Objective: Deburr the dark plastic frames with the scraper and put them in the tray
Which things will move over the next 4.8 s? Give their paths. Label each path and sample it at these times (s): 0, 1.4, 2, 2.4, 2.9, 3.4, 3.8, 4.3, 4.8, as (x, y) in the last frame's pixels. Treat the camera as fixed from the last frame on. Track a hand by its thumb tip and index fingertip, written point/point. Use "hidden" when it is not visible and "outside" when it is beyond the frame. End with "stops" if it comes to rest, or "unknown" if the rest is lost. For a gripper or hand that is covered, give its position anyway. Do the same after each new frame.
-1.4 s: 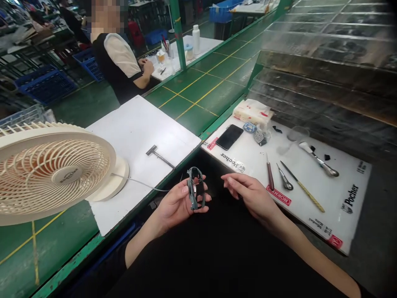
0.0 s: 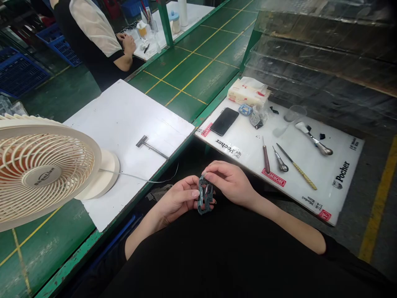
dark plastic frame: (205, 195) (202, 193) (186, 180) (174, 177) (168, 181) (170, 187) (174, 186) (174, 183) (179, 201)
brown-handled scraper: (265, 156) (265, 156) (266, 149) (248, 147) (196, 178) (191, 185) (195, 185) (195, 184) (200, 187)
left hand: (201, 191)/(203, 186) (202, 195)/(207, 189) (183, 182)/(190, 169) (171, 184)/(181, 164) (161, 189)/(164, 165) (164, 196)/(167, 171) (169, 196)/(174, 172) (173, 197)/(173, 169) (173, 209)/(188, 186)
right hand: (203, 172)/(202, 177) (199, 175)/(198, 178) (261, 150)/(263, 148) (249, 146)/(242, 144) (209, 181)/(194, 177) (206, 186)/(189, 185) (206, 190)/(192, 184) (206, 188)/(192, 185) (213, 189)/(191, 192)

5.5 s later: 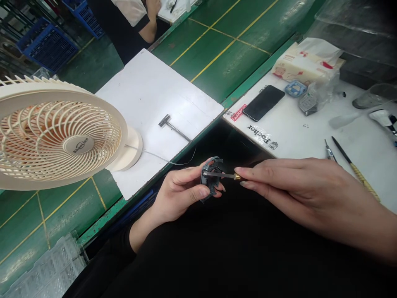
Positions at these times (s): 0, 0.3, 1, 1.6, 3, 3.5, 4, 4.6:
dark plastic frame: (212, 176) (210, 171) (208, 166) (209, 165) (209, 167) (208, 167) (203, 161) (196, 162)
brown-handled scraper: (238, 176) (235, 176) (232, 175) (233, 175) (234, 174) (233, 173) (228, 169) (221, 170)
left hand: (210, 191)/(220, 170) (207, 186)/(213, 161) (207, 182)/(207, 151) (209, 182)/(207, 152) (208, 182)/(208, 152) (209, 183)/(208, 152) (204, 179)/(203, 149) (198, 179)/(195, 150)
right hand: (250, 182)/(232, 178) (245, 182)/(231, 179) (242, 178)/(227, 174) (242, 179)/(228, 174) (244, 178)/(230, 173) (242, 176)/(227, 174) (237, 174)/(222, 169) (231, 174)/(217, 166)

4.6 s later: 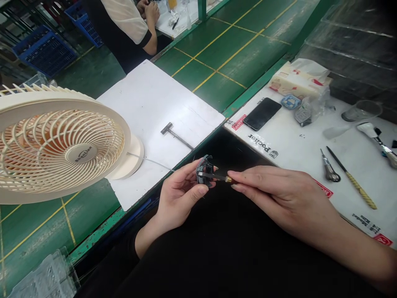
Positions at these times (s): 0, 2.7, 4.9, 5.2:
dark plastic frame: (205, 172) hidden (203, 184) (203, 180)
brown-handled scraper: (230, 180) hidden (251, 188) (247, 188)

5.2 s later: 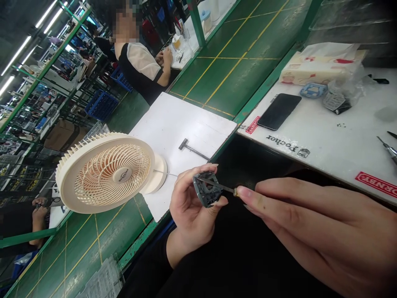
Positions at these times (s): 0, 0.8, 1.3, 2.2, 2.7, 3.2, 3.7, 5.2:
dark plastic frame: (208, 189) (204, 171) (235, 173) (251, 179) (256, 178) (257, 177) (255, 176) (260, 185)
brown-handled scraper: (237, 193) (296, 155) (361, 139) (370, 150) stops
left hand: (226, 201)/(198, 172) (215, 183)/(197, 156) (245, 172)/(237, 158) (255, 187)/(248, 169) (256, 183)/(253, 167) (260, 187)/(256, 168) (256, 186)/(252, 167) (257, 184)/(252, 178)
right hand: (273, 223)/(243, 202) (298, 162)/(280, 151) (354, 154)/(343, 146) (256, 168)/(256, 175) (264, 164)/(273, 178) (265, 164)/(279, 180) (266, 168)/(273, 180) (271, 181)/(264, 187)

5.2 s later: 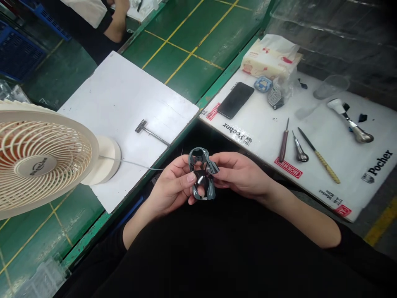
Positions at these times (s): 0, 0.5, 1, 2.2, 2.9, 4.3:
left hand: (198, 174)/(198, 166) (203, 176)/(205, 172) (199, 177)/(203, 174) (197, 174)/(201, 169) (200, 187)/(192, 171) (199, 174)/(198, 164)
right hand: (209, 171)/(207, 175) (207, 178)/(209, 187) (206, 182)/(205, 189) (206, 169)/(205, 169) (206, 183)/(205, 179) (209, 154)/(212, 160)

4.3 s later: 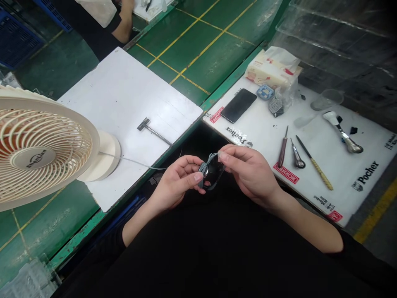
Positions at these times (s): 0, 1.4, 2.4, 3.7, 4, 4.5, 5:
left hand: (205, 174)/(203, 165) (204, 174)/(203, 165) (202, 170)/(202, 164) (206, 176)/(201, 164) (211, 182)/(206, 165) (212, 182)/(205, 168) (210, 181)/(197, 177)
right hand: (217, 155)/(218, 162) (219, 156)/(221, 165) (219, 158)/(222, 168) (220, 156)/(217, 160) (209, 163)/(209, 153) (208, 160)/(209, 154) (204, 160)/(206, 153)

